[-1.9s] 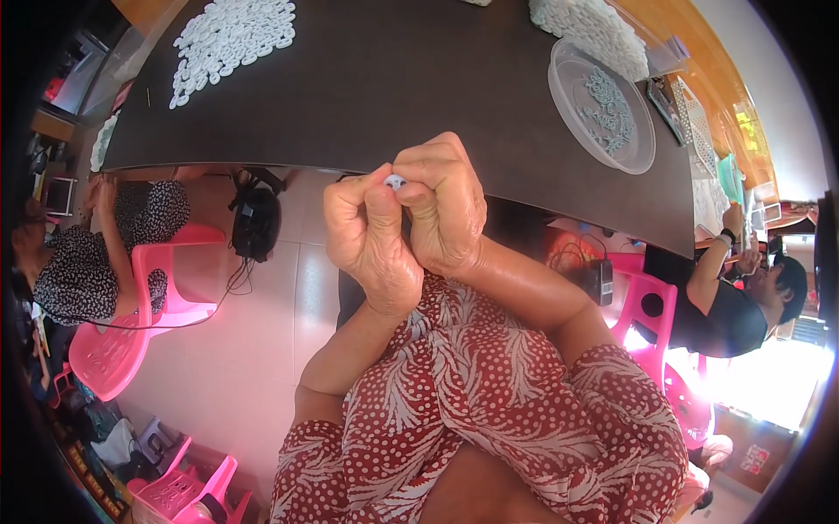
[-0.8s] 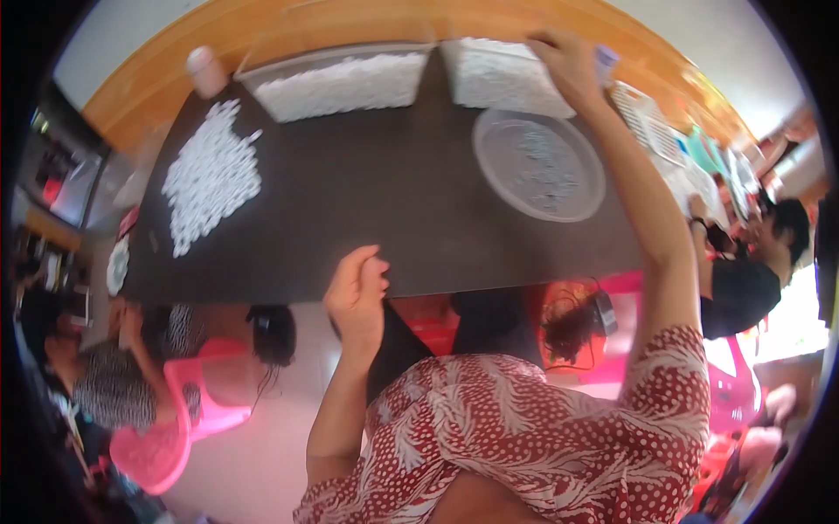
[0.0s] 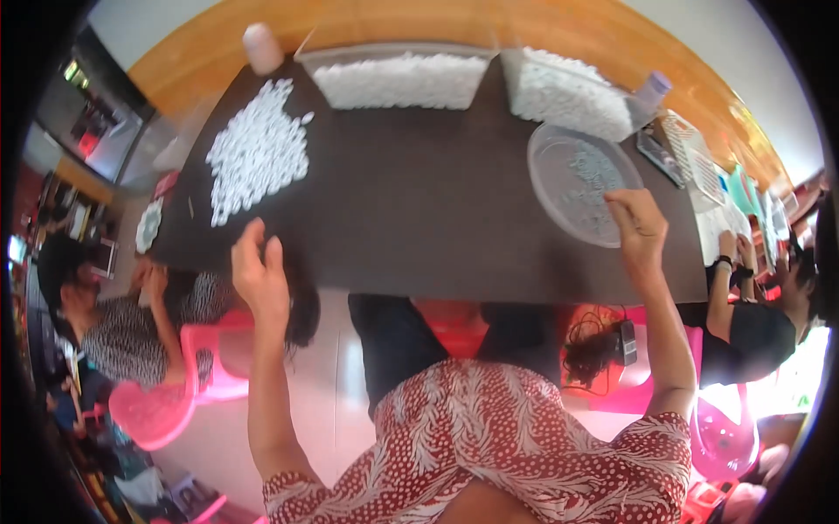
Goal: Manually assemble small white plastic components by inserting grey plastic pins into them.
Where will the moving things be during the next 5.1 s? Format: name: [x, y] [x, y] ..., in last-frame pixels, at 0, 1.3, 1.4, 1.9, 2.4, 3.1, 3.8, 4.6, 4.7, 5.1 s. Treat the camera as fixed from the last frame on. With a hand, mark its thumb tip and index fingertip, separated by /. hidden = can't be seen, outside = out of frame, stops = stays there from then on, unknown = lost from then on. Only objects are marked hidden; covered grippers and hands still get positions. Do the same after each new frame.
clear plastic bin of white parts: [397, 59] [403, 40] [400, 42] [398, 47] [395, 45] [397, 40] [399, 47] [395, 50] [397, 47] [402, 52]
left hand: [273, 242]/[259, 223] [308, 90]/[309, 98] [306, 102]/[310, 97] [329, 118]/[317, 105] [331, 119]/[307, 105] [330, 114]/[317, 110] [338, 121]/[315, 110] [348, 116]/[310, 105] stops
right hand: [615, 204]/[614, 197] [491, 18]/[506, 14] [490, 17]/[506, 13] [490, 19]/[499, 22] [482, 16]/[494, 19] [484, 21]/[493, 24] [484, 27]/[495, 28] [442, 109]/[457, 87] [445, 109]/[457, 92] [484, 110]/[488, 110]

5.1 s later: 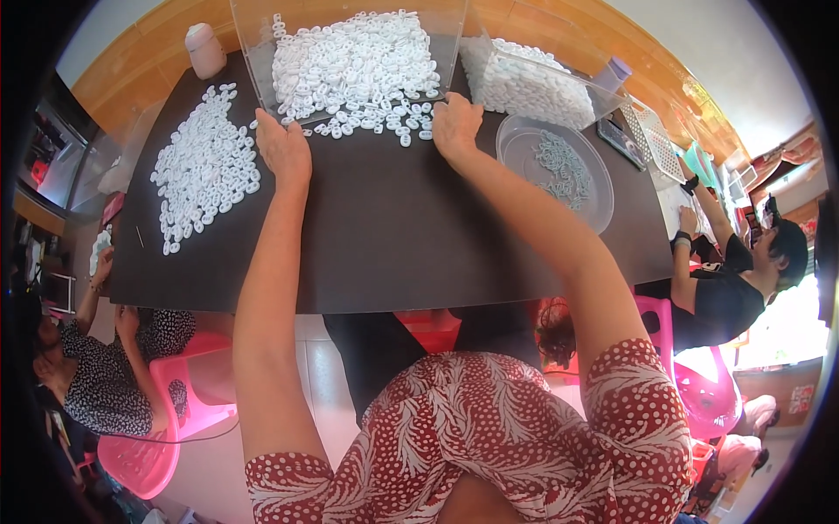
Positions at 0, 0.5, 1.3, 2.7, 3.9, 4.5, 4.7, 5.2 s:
clear plastic bin of white parts: [351, 50] [344, 43] [353, 48] [386, 77] stops
batch of white oval plastic parts: [374, 121] [374, 121] [378, 126] [371, 138] [383, 154] [376, 159] [371, 153] [371, 153]
left hand: [293, 123]/[257, 111] [292, 124]/[257, 115] [298, 120]/[259, 113] [332, 130]/[304, 113] [358, 143]/[346, 118] [360, 173]/[356, 147] [365, 211]/[376, 193] [366, 219]/[381, 207]
right hand: [438, 106]/[442, 105] [402, 72]/[414, 59] [370, 88]/[385, 74] [394, 111]/[408, 113] [420, 110]/[430, 113] [417, 147]/[411, 138] [431, 169]/[424, 155] [414, 203]/[410, 196]

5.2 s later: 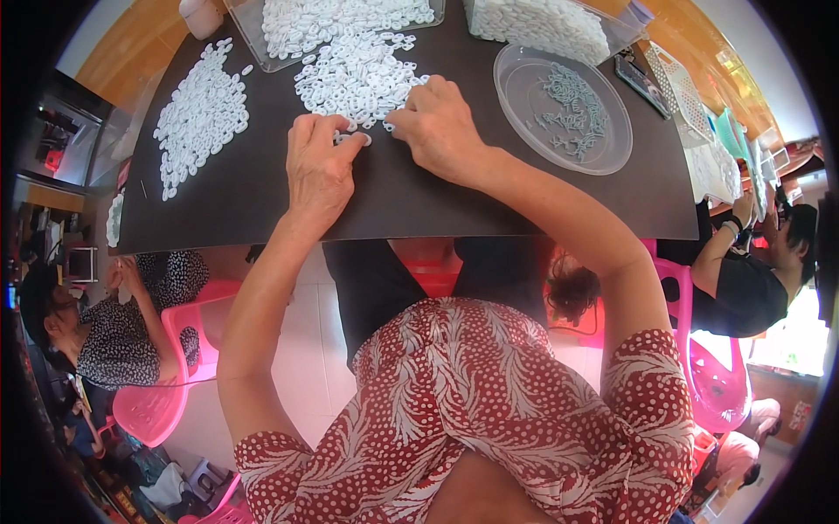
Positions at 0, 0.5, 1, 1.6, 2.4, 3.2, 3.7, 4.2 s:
left hand: [349, 148]/[362, 135] [359, 160]/[365, 144] [387, 156]/[402, 140] [381, 151]/[385, 143] [383, 158]/[384, 149] [416, 169]/[412, 167] [435, 167]/[432, 161] [487, 132]/[488, 119]
right hand: [402, 131]/[396, 123] [396, 152]/[397, 148] [444, 137]/[441, 132] [549, 117]/[549, 111] [535, 117]/[535, 115] [540, 116]/[536, 103] [539, 115]/[536, 100] [503, 129]/[498, 111]

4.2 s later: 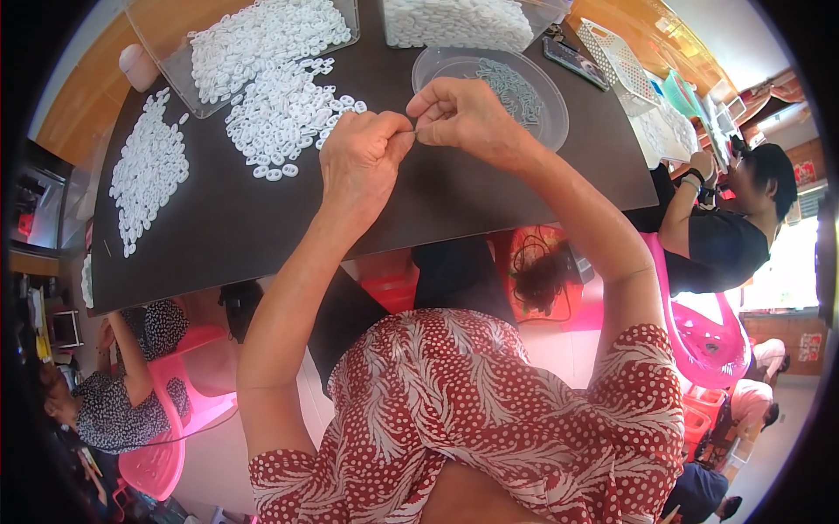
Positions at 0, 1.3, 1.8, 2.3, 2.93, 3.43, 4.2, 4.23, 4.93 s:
small white cord lock insert: hidden hidden hidden [318, 209] [307, 223] [305, 226] [307, 226] [308, 225] [305, 220]
small grey pin: [414, 130] [345, 192] [324, 189] [319, 195] [315, 220] [313, 223] [312, 225] [312, 224] [313, 215]
white oval cord lock shell: hidden hidden hidden hidden [319, 162] [319, 162] [319, 162] [319, 162] [343, 159]
left hand: [406, 138]/[404, 125] [336, 197]/[336, 197] [319, 195]/[322, 195] [311, 205]/[313, 197] [303, 220]/[307, 218] [308, 226]/[307, 223] [306, 226]/[309, 223] [307, 226]/[310, 223] [301, 221]/[302, 210]
right hand: [422, 133]/[415, 116] [330, 136]/[324, 126] [334, 154]/[327, 149] [331, 196]/[332, 189] [324, 220]/[321, 216] [323, 225]/[322, 222] [319, 225]/[322, 229] [319, 224]/[322, 228] [358, 148]/[350, 146]

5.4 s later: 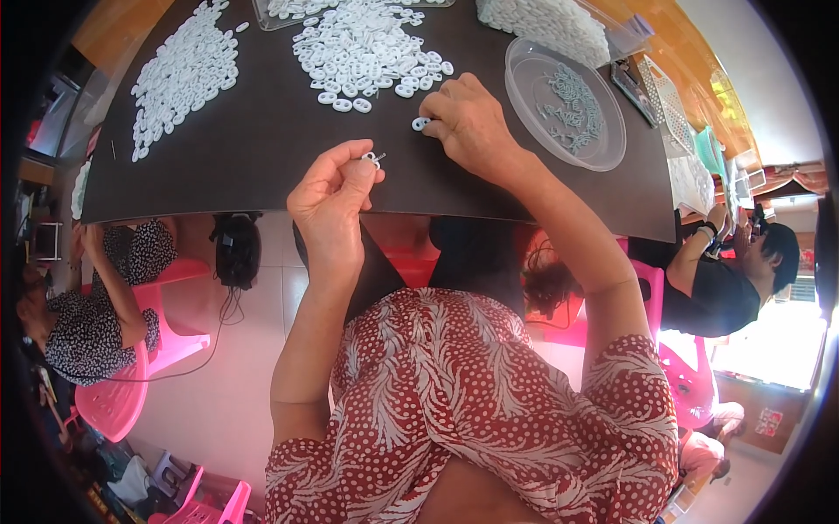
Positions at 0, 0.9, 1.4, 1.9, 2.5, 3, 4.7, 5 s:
small white cord lock insert: [372, 162] [371, 168] [372, 170] [369, 171] [367, 167] [369, 166] [367, 185] [364, 188]
white oval cord lock shell: [421, 124] [389, 148] [384, 152] [378, 156] [371, 162] [373, 161] [367, 179] [365, 184]
right hand: [431, 121]/[429, 114] [401, 150]/[391, 138] unknown

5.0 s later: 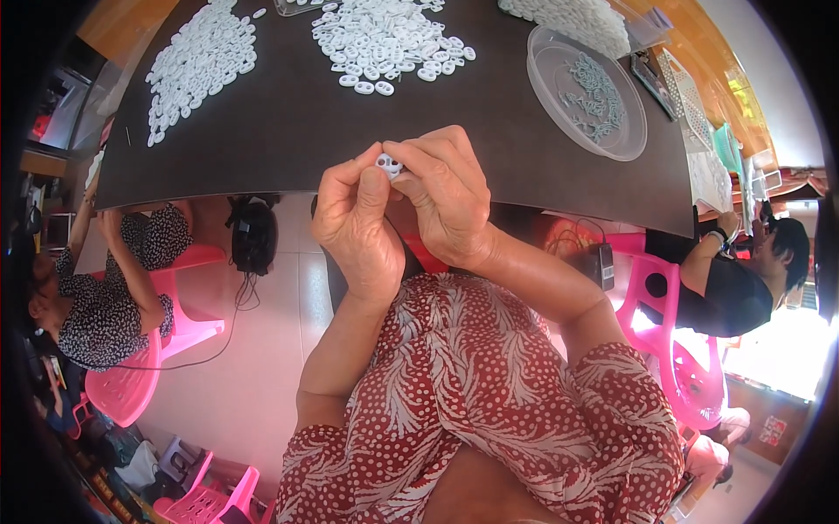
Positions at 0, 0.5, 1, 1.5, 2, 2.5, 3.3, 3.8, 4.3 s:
white oval cord lock shell: [389, 164] [384, 169] [384, 180] [396, 172] hidden hidden hidden hidden hidden
left hand: [375, 170]/[374, 151] [363, 179]/[368, 157] [367, 195]/[373, 172] [373, 178]/[382, 160] [377, 133]/[377, 114] [378, 99]/[387, 87] [378, 108]/[384, 96] [383, 83]/[389, 76] [383, 79]/[386, 72]
right hand: [398, 176]/[397, 146] [385, 188]/[392, 147] [382, 190]/[391, 163] [397, 181]/[405, 160] outside [455, 68]/[450, 63] [408, 94]/[409, 87] [428, 110]/[430, 104] [445, 116]/[446, 105]

